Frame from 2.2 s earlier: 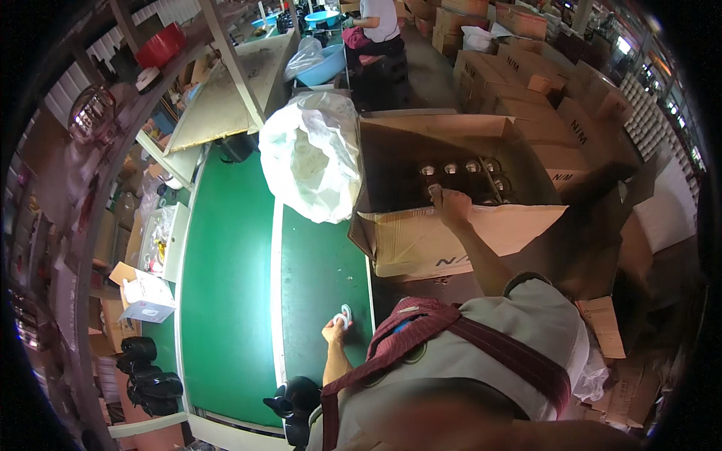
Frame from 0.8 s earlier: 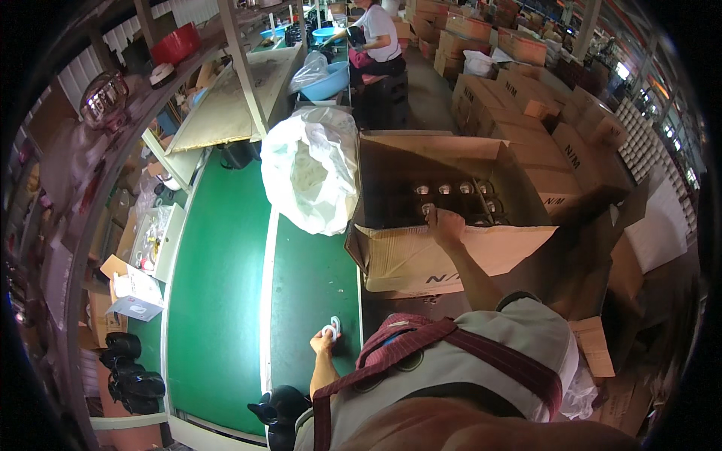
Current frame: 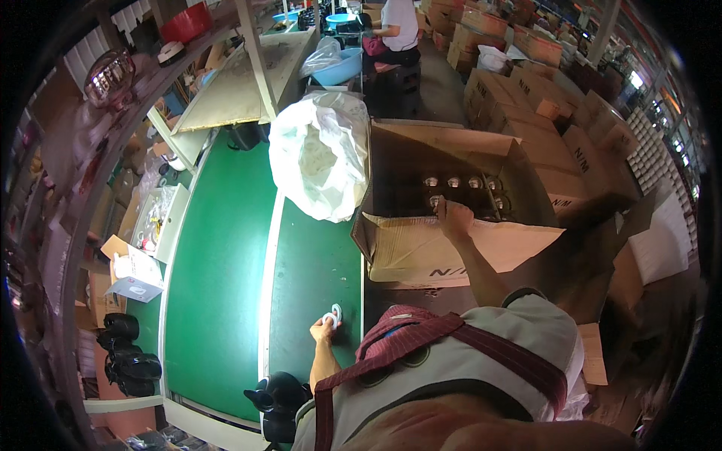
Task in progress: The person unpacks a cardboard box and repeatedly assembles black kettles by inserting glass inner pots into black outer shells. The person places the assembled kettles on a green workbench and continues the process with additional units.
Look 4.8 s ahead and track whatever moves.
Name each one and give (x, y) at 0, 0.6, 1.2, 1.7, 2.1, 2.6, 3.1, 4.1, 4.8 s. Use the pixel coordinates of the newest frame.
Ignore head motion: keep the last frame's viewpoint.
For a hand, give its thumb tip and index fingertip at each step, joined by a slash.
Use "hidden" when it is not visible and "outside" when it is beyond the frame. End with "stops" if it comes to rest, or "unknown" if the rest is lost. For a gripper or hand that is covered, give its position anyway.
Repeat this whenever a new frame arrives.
black kettle shell: (279, 393) (279, 393) (279, 393) (279, 393) (279, 393) (279, 393) (279, 393) (274, 382) (332, 312)
silvery glass inner pot: hidden hidden hidden (386, 222) (393, 206) (402, 185) (337, 255) (309, 293) (358, 288)
white sealing ring: (336, 315) (336, 315) (339, 313) (334, 323) (338, 324) (326, 281) (312, 283) (290, 303) hidden
white sealing ring: (328, 320) (329, 321) (331, 318) (326, 328) (333, 330) (322, 293) (296, 307) (275, 392) (309, 364)
left hand: (331, 315)/(332, 314) (330, 315)/(331, 314) (329, 316)/(330, 313) (329, 322)/(330, 322) (334, 323)/(334, 325) (320, 290)/(318, 286) (304, 286)/(296, 289) (271, 378)/(244, 396) (331, 359)/(277, 313)
right hand: (440, 198)/(441, 209) (440, 197)/(441, 209) (441, 201)/(445, 213) (437, 253)/(440, 244) (388, 234)/(375, 226) (407, 196)/(397, 172) (359, 231)/(342, 236) (328, 266)/(314, 280) (369, 308)/(353, 299)

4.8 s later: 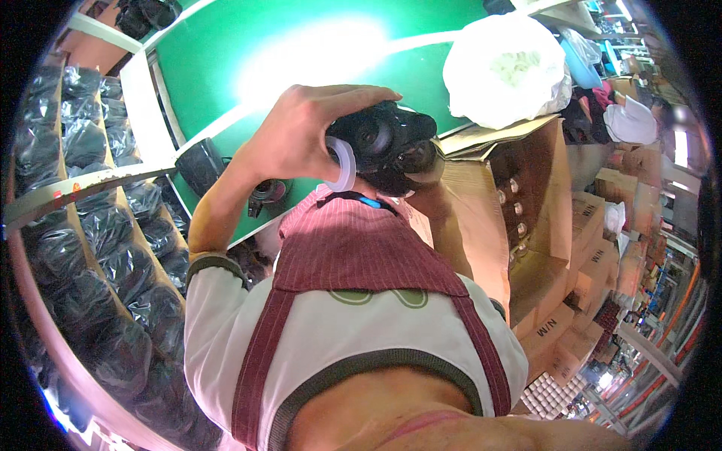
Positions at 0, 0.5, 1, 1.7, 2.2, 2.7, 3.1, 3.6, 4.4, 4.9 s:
black kettle shell: (386, 147) (408, 134) (382, 14) outside outside hidden hidden hidden hidden hidden
silvery glass inner pot: (420, 161) (386, 123) hidden hidden hidden hidden hidden hidden hidden hidden
silvery glass inner pot: (476, 185) (476, 185) (476, 185) (476, 185) (476, 185) (476, 185) (478, 189) (555, 186) (396, 151) (388, 145)
white sealing ring: (342, 163) (355, 155) (320, 62) (327, 144) (343, 133) (346, 139) (360, 153) (448, 133) (344, 128) (336, 132)
left hand: (363, 185)/(392, 94) (384, 167)/(395, 72) (327, 44)/(317, 32) (332, 138)/(333, 141) (344, 133)/(341, 131) (349, 137)/(352, 131) (359, 151)/(358, 146) (449, 118)/(454, 117) (341, 113)/(350, 96) (333, 114)/(342, 98)
right hand: (393, 178)/(395, 157) (445, 158)/(444, 138) (416, 37)/(419, 20) outside (465, 11)/(467, 10) (469, 205)/(471, 198) (462, 182)/(469, 166) (536, 198)/(554, 192) (433, 161)/(412, 139) (430, 148)/(400, 127)

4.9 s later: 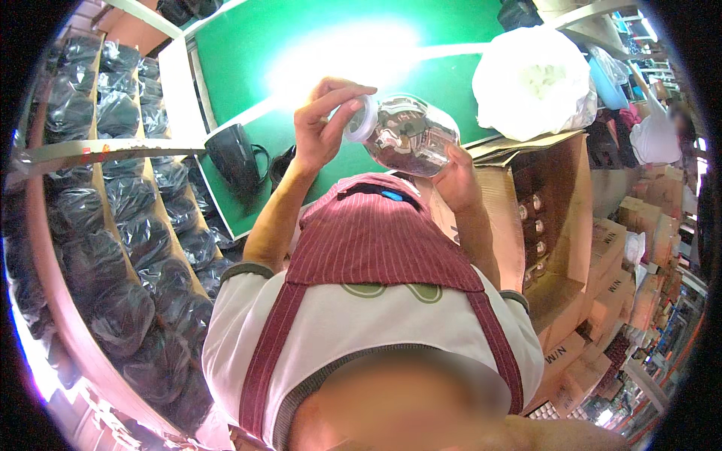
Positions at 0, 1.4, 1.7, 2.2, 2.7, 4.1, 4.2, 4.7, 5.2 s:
black kettle shell: (282, 167) (380, 127) (433, 154) (442, 143) (435, 88) outside outside hidden hidden
silvery glass inner pot: (411, 135) (448, 150) (428, 140) (437, 125) hidden hidden hidden hidden hidden
left hand: (360, 101)/(369, 87) (372, 170)/(363, 68) (430, 193)/(468, 105) (442, 181)/(475, 82) (400, 84)/(390, 44) (332, 85)/(325, 97) (336, 86)/(330, 97) (337, 114)/(332, 113) (239, 17)/(233, 17)
right hand: (452, 144)/(425, 124) (455, 159)/(436, 136) (427, 187)/(434, 162) (461, 177)/(464, 144) (501, 131)/(496, 116) outside outside (383, 21)/(401, 12) (336, 14)/(350, 0)

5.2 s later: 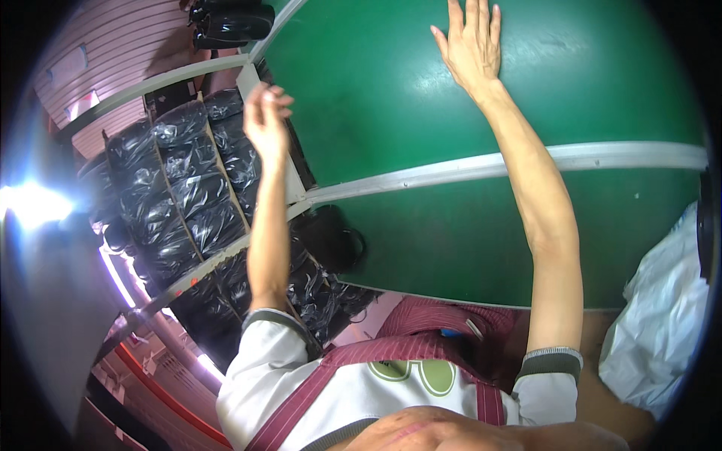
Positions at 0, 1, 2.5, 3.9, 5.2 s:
black kettle shell: hidden hidden hidden (229, 39) (330, 92)
black kettle shell: hidden hidden hidden outside (272, 60)
black kettle shell: hidden hidden hidden outside (351, 17)
left hand: (267, 92)/(266, 84) (211, 26)/(194, 18) outside (201, 16)/(193, 12) (299, 37)/outside
right hand: (438, 27)/outside (431, 26)/outside (439, 27)/outside (445, 33)/outside (430, 13)/outside

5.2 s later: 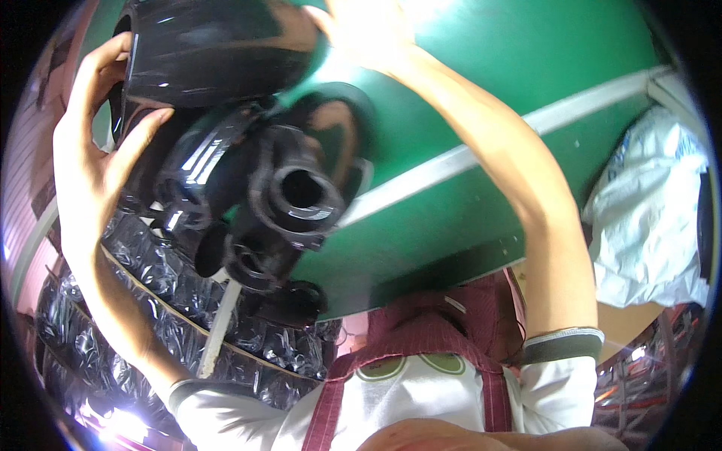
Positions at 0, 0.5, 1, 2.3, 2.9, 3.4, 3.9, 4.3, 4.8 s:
black kettle shell: (214, 51) (266, 25) stops
silvery glass inner pot: hidden hidden (616, 341) (586, 351) (539, 342) (543, 408) (514, 411) (527, 423) (572, 354)
white sealing ring: hidden hidden hidden (574, 380) (549, 394) (530, 420) (489, 430) (512, 427) (559, 347)
right hand: (315, 8)/outside (472, 61)/(431, 17) (622, 345)/(622, 337) (588, 365)/(594, 345) (537, 359)/(544, 336) (544, 420)/(566, 394) (530, 400)/(533, 384) (545, 410)/(566, 378) (609, 371)/(593, 337)

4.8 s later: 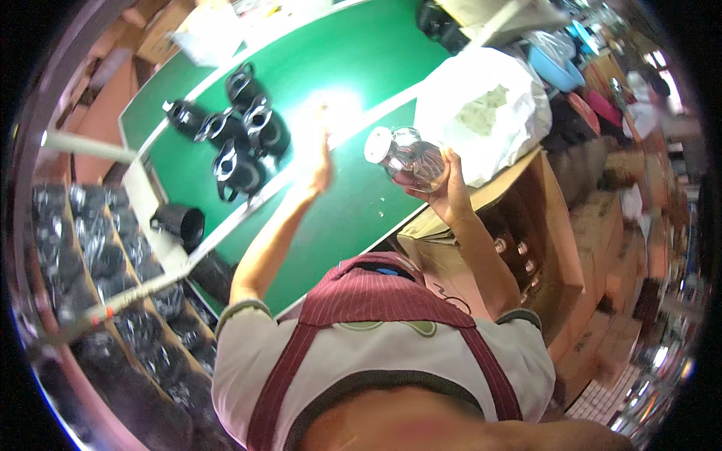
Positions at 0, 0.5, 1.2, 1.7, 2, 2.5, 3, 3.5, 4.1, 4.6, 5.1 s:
black kettle shell: (266, 129) (291, 119) (419, 161) (417, 153) (417, 160) (447, 152) (433, 154) (418, 133) (386, 44) (446, 36) (462, 39)
silvery glass inner pot: (411, 160) (440, 146) (395, 150) (400, 144) hidden hidden hidden hidden hidden hidden hidden
white sealing ring: (378, 144) (415, 124) hidden hidden hidden hidden hidden hidden hidden hidden hidden
left hand: (331, 133)/(323, 108) (290, 118)/(269, 111) (399, 211)/(379, 158) (404, 208)/(380, 149) (401, 199)/(378, 143) (405, 177)/(387, 111) (399, 170)/(370, 128) (367, 140)/(346, 104) (312, 117)/(318, 119) (304, 185)/(313, 196) (345, 193)/(348, 194)
right hand: (450, 145)/(417, 146) (477, 143)/(444, 137) (426, 197)/(428, 171) (432, 182)/(423, 158) (438, 180)/(428, 159) (462, 190)/(459, 160) (449, 182)/(447, 153) (447, 159)/(448, 145) (388, 56)/(398, 49) (439, 33)/(454, 33) (391, 85)/(390, 73)

